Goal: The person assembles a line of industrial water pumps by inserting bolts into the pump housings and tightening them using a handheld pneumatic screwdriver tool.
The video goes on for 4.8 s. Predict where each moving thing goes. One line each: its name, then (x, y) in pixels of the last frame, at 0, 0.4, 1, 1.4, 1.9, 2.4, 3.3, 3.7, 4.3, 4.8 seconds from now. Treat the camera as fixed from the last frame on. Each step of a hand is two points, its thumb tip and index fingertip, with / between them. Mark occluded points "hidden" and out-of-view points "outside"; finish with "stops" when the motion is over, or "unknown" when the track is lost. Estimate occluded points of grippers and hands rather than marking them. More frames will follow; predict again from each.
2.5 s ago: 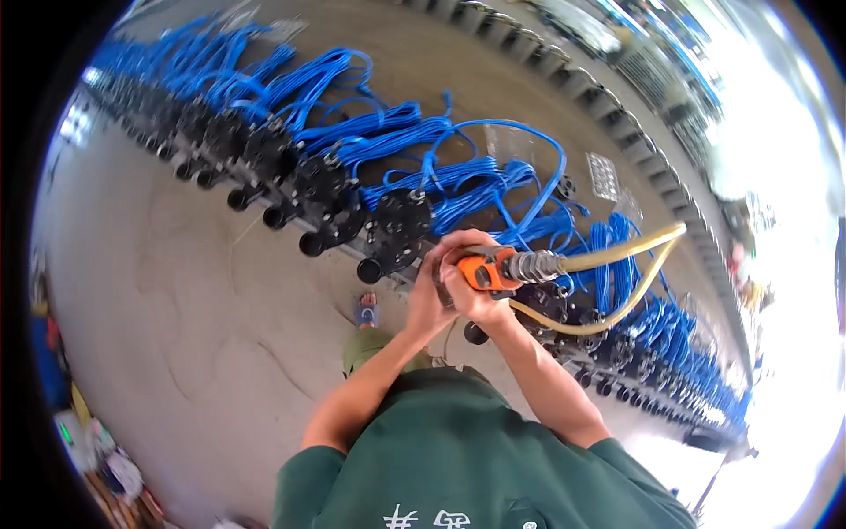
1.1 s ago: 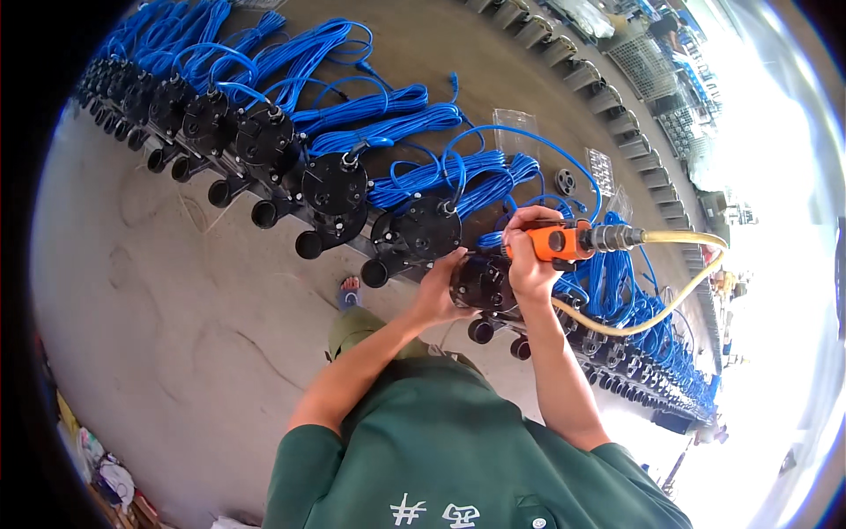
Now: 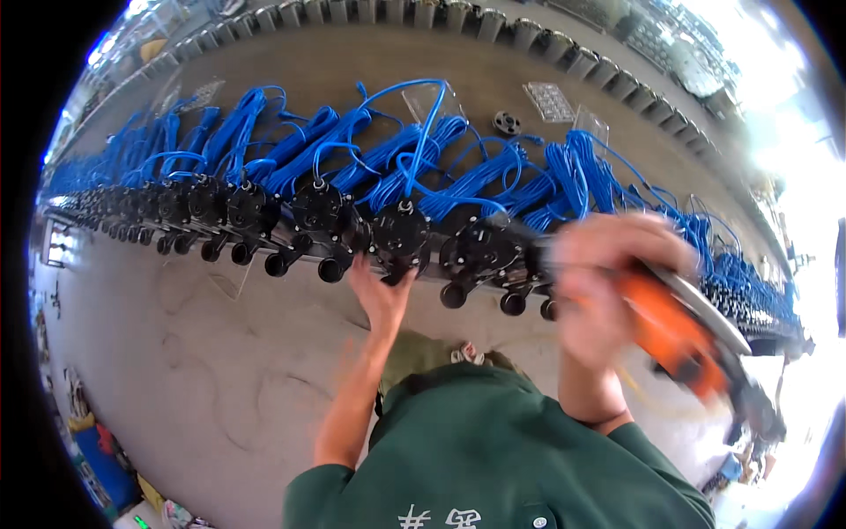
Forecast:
orange pneumatic screwdriver: (668, 331) (633, 281) (513, 229) (508, 226) (663, 246) (631, 260) (585, 238) (585, 234) (575, 238) (543, 209)
black water pump with blue cord: (400, 238) (471, 245) (464, 261) (464, 262) (480, 253) stops
left hand: (407, 270)/(375, 254) (443, 266)/(441, 260) (448, 273)/(447, 267) (449, 275)/(446, 268) (484, 184)/(483, 181) (482, 251)/(486, 260) (485, 249)/(482, 250) (491, 254)/(490, 255) (456, 242)/(457, 242) (453, 248)/(450, 244)
right hand: (589, 273)/(621, 237) (583, 272)/(593, 245) (469, 240)/(470, 220) (469, 240)/(466, 218) (614, 225)/(632, 216) (580, 245)/(603, 234) (547, 221)/(564, 214) (549, 219)/(567, 209) (539, 218)/(553, 207) (505, 197)/(513, 178)

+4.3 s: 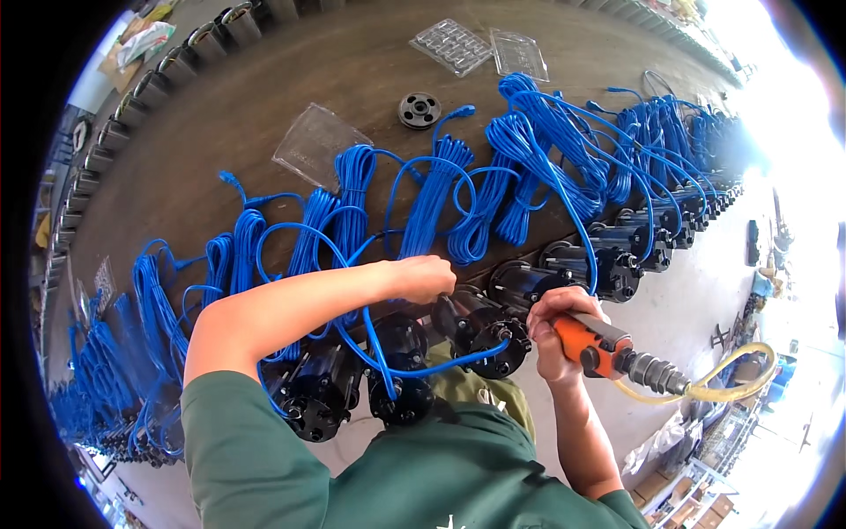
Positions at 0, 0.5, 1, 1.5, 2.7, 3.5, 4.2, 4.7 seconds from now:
orange pneumatic screwdriver: (588, 344) (552, 373) (536, 348) (526, 347) (619, 396) (576, 373) (491, 360) (627, 322)
black water pump with blue cord: (484, 333) (484, 333) (484, 333) (484, 333) (484, 333) (484, 333) (466, 332) (471, 323)
left hand: (436, 295)/(437, 294) (438, 307)/(432, 302) (440, 304)/(434, 301) (432, 254)/(429, 249) (483, 314)/(490, 312) (481, 319)/(484, 318) (490, 317)/(436, 313) (480, 320)/(439, 319)
right hand: (538, 321)/(551, 302) (496, 350)/(499, 335) (479, 343)/(476, 329) (472, 347)/(465, 341) (577, 392)/(579, 379) (531, 382)/(526, 376) (457, 382)/(452, 377) (566, 348)/(567, 341)

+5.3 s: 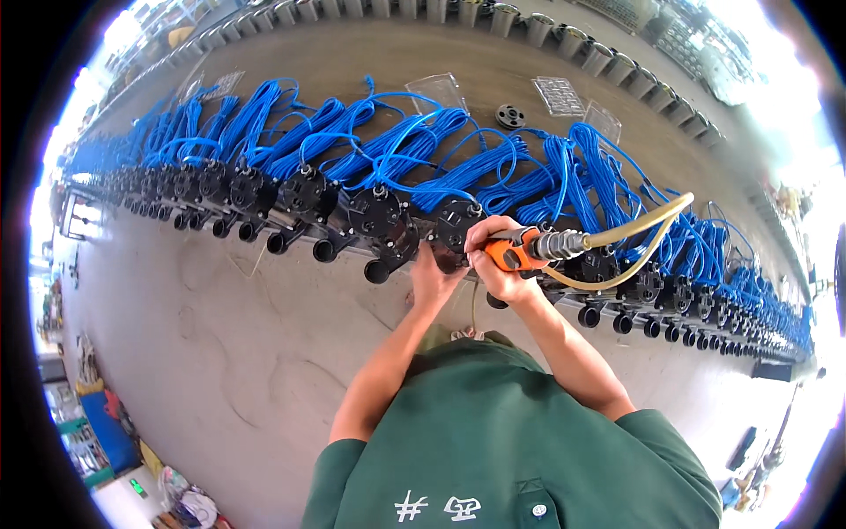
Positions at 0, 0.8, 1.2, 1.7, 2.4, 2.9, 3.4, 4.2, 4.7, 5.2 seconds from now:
orange pneumatic screwdriver: (516, 250) (511, 232) (555, 220) (527, 193) (460, 205) (575, 185) (530, 193) (576, 216) (516, 171) (648, 152)
black water pump with blue cord: (453, 233) (456, 230) (463, 232) (457, 234) (453, 246) (464, 234) (458, 235) (467, 235) (470, 243) (478, 241)
left hand: (466, 263)/(439, 242) (470, 265)/(435, 232) (471, 263)/(432, 226) (467, 260)/(439, 240) (473, 265)/(439, 227) (468, 267)/(438, 229) (466, 261)/(441, 239) (472, 267)/(448, 215) (480, 278)/(456, 219) (481, 272)/(458, 219)
right hand: (477, 251)/(476, 238) (471, 242)/(468, 228) (507, 220)/(506, 200) (497, 194)/(497, 189) (424, 214)/(424, 197) (529, 175)/(533, 156) (497, 196)/(497, 181) (531, 214)/(537, 183) (487, 172)/(491, 155) (618, 144)/(630, 121)

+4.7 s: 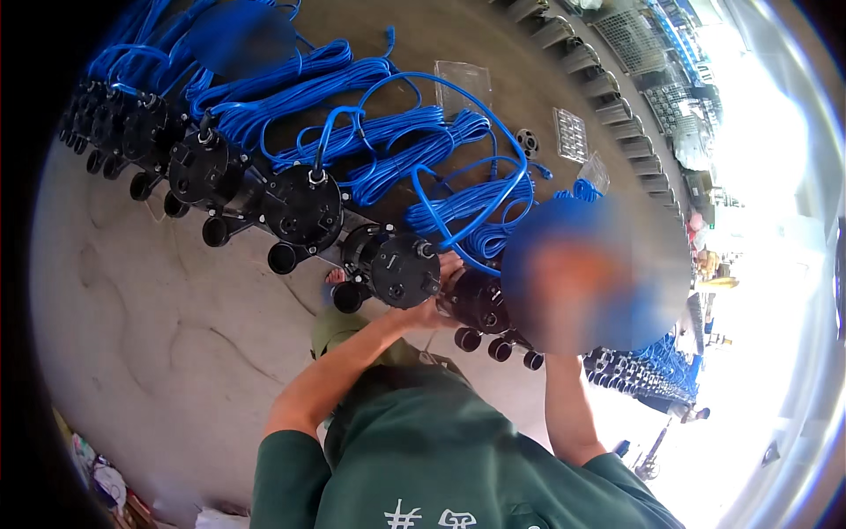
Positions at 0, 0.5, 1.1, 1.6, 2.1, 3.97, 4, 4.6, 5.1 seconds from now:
orange pneumatic screwdriver: (579, 275) (700, 343) (678, 494) (645, 437) (599, 374) (694, 440) (700, 452) (656, 456) (665, 448)
black water pump with blue cord: (476, 299) (480, 296) (490, 304) (477, 291) (487, 318) (480, 302) (483, 299) (423, 242) (427, 251)
left hand: (462, 323)/(460, 262) (465, 318)/(462, 261) (444, 304)/(430, 274) (450, 291)/(427, 272) (466, 296)/(441, 275) (459, 295)/(433, 276) (457, 294)/(432, 277) (426, 257)/(441, 240) (433, 270)/(438, 257)
right hand: (546, 257)/(557, 241) (684, 321)/(698, 303) (689, 469)/(697, 464) (638, 428)/(653, 417) (559, 363)/(578, 341) (666, 396)/(690, 383) (681, 414)/(705, 401) (646, 439)/(660, 426) (643, 427)/(658, 414)

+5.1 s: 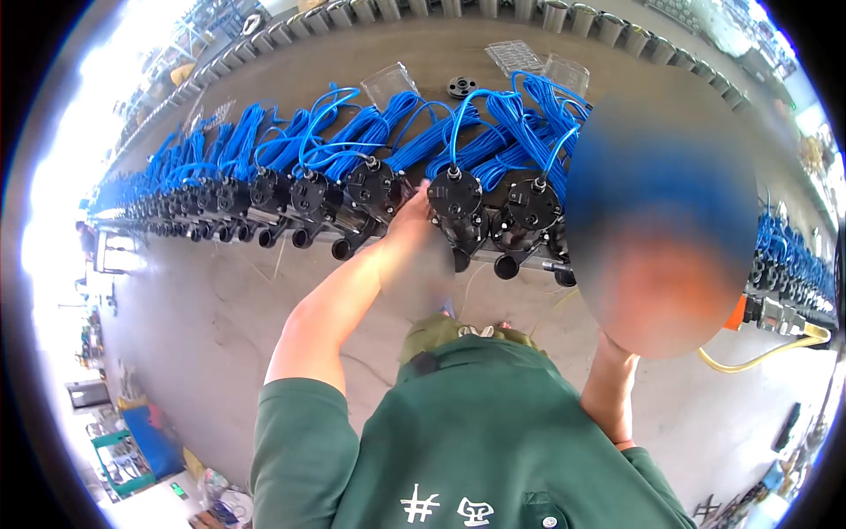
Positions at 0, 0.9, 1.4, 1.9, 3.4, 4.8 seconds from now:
orange pneumatic screwdriver: (735, 311) (473, 177) (459, 171) (450, 193) (440, 183) (539, 135)
left hand: (422, 219)/(426, 208) (451, 238)/(450, 236) (446, 239)/(446, 237) (440, 241)/(437, 238) (456, 243)/(463, 244) (461, 204)/(464, 209)
right hand: (648, 269)/(666, 233) (433, 186)/(428, 166) (422, 191)/(413, 175) (419, 198)/(407, 176) (418, 200)/(429, 178) (506, 149)/(533, 142)

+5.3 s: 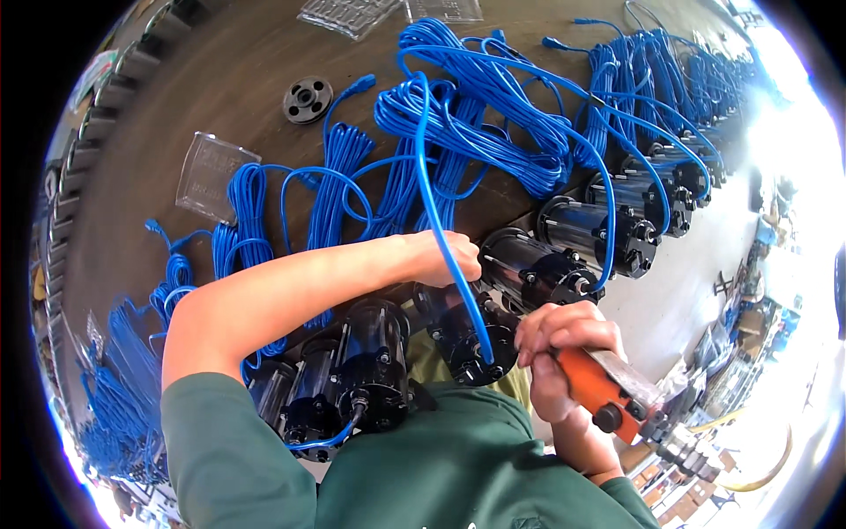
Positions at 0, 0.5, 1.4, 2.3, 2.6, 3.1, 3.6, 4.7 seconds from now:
orange pneumatic screwdriver: (601, 390) (606, 357) (593, 359) (518, 460) (507, 437) (525, 423) (502, 374) (488, 335)
left hand: (453, 286)/(454, 280) (467, 275)/(471, 271) (451, 274)/(454, 268) (423, 291)/(416, 287) (422, 290)/(418, 284) (419, 286)/(413, 284) (420, 281)/(421, 279) (426, 278)/(424, 271)
right hand: (536, 357)/(560, 338) (541, 335)/(564, 286) (537, 333)/(557, 298) (456, 421)/(466, 412) (446, 398)/(447, 392) (448, 392)/(450, 379) (435, 369)/(423, 356) (430, 348)/(417, 329)

